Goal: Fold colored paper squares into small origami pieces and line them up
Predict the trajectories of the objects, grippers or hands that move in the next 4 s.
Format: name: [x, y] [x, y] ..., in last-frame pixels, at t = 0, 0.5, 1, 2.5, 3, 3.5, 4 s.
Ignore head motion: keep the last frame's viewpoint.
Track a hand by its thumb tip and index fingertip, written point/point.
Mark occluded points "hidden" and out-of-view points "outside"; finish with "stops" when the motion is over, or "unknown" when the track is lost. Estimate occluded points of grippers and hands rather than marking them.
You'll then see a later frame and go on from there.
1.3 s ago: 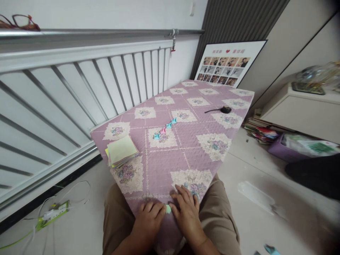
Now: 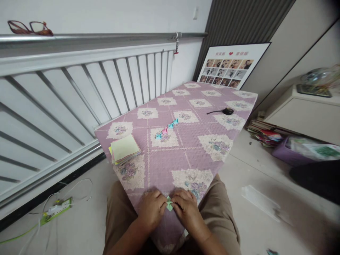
small green origami piece: [169, 204] [169, 203] [170, 201] [170, 197] [170, 198] [166, 199] [171, 195]
left hand: [165, 202]/[166, 204] [163, 200]/[165, 205] [163, 197]/[165, 200] [158, 199]/[161, 201] [159, 203]/[165, 196] [161, 201]/[165, 202] [160, 199]/[164, 198]
right hand: [173, 202]/[171, 204] [172, 200]/[173, 207] [173, 197]/[174, 204] [179, 195]/[179, 200] [179, 199]/[175, 193] [171, 197]/[168, 198] [191, 170]/[190, 165]

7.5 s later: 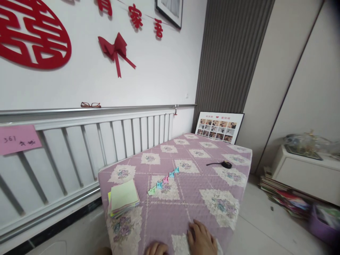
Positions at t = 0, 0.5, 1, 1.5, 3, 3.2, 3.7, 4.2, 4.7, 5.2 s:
light green paper square: [123, 195] [123, 195] [123, 195] [123, 191] [157, 245] [161, 253] [161, 252] [165, 250] [161, 248] [161, 249]
right hand: [191, 231]/[190, 225] [191, 232]/[189, 226] [189, 230]/[189, 224] [188, 229]/[188, 225] outside/[172, 241] outside outside [176, 250]/[175, 236] stops

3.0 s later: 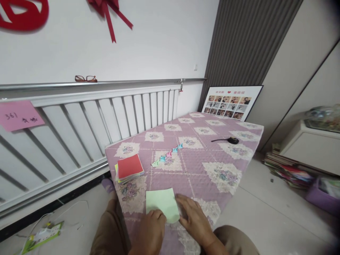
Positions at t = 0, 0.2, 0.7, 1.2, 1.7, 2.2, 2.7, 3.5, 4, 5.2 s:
light green paper square: [162, 204] [165, 210] [165, 209] [169, 208] [165, 206] [166, 207] [166, 207] [169, 204] [163, 206] [166, 207]
left hand: [161, 220]/[166, 222] [166, 231]/[171, 228] [151, 220]/[151, 204] [156, 222]/[161, 207] [165, 242]/[168, 212] [162, 242]/[165, 211] [162, 242]/[166, 213] [162, 243]/[166, 213] [161, 244]/[165, 213] [154, 242]/[161, 215]
right hand: [183, 216]/[175, 201] [185, 222]/[175, 217] [180, 218]/[177, 215] [179, 208]/[178, 198] [180, 209]/[180, 197] [179, 208]/[179, 197] [181, 208]/[180, 198] [156, 231]/[157, 203] [159, 229]/[161, 202] [165, 237]/[161, 215]

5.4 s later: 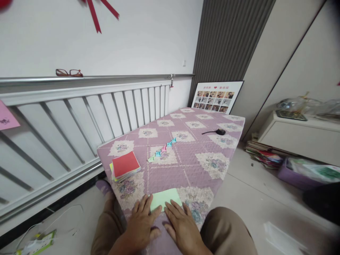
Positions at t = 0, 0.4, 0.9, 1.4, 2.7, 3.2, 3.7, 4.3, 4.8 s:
light green paper square: [165, 199] [164, 200] [165, 200] [166, 200] [169, 212] [168, 211] [169, 211] [171, 212] [169, 211]
left hand: [155, 233]/[160, 207] [148, 234]/[154, 211] [152, 213]/[156, 209] [158, 213]/[159, 213] [158, 221]/[160, 226] [160, 213]/[159, 221] [162, 216]/[164, 213] [164, 219]/[171, 209] [163, 218]/[167, 205]
right hand: [166, 225]/[162, 209] [175, 216]/[173, 206] [177, 214]/[175, 206] [178, 215]/[175, 207] [174, 222]/[176, 226] [175, 212]/[178, 220] [175, 212]/[178, 219] [178, 212]/[178, 214] [175, 218]/[170, 205]

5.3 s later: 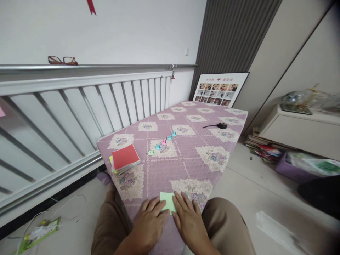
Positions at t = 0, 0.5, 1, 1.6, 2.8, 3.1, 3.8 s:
light green paper square: [167, 201] [168, 202] [168, 202] [168, 202] [170, 199] [166, 211] [165, 210]
left hand: [162, 221]/[171, 211] [160, 224]/[169, 211] [159, 215]/[163, 208] [163, 209]/[164, 211] [155, 209]/[156, 196] [153, 222]/[161, 214] [148, 223]/[150, 225]
right hand: [174, 213]/[171, 197] [174, 224]/[169, 207] [173, 214]/[171, 198] [173, 214]/[171, 197] [175, 212]/[175, 214] [175, 219]/[172, 220] [169, 222]/[169, 225]

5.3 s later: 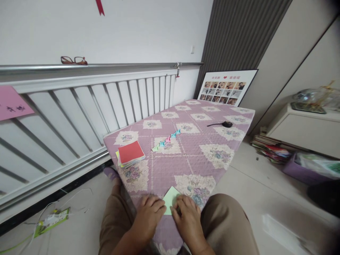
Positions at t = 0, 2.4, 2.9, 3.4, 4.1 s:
light green paper square: [170, 200] [174, 197] [169, 197] [156, 202] [164, 201]
left hand: [163, 212]/[168, 209] [166, 208]/[161, 206] [164, 202]/[162, 203] [136, 181]/[140, 184] [156, 220]/[163, 208]

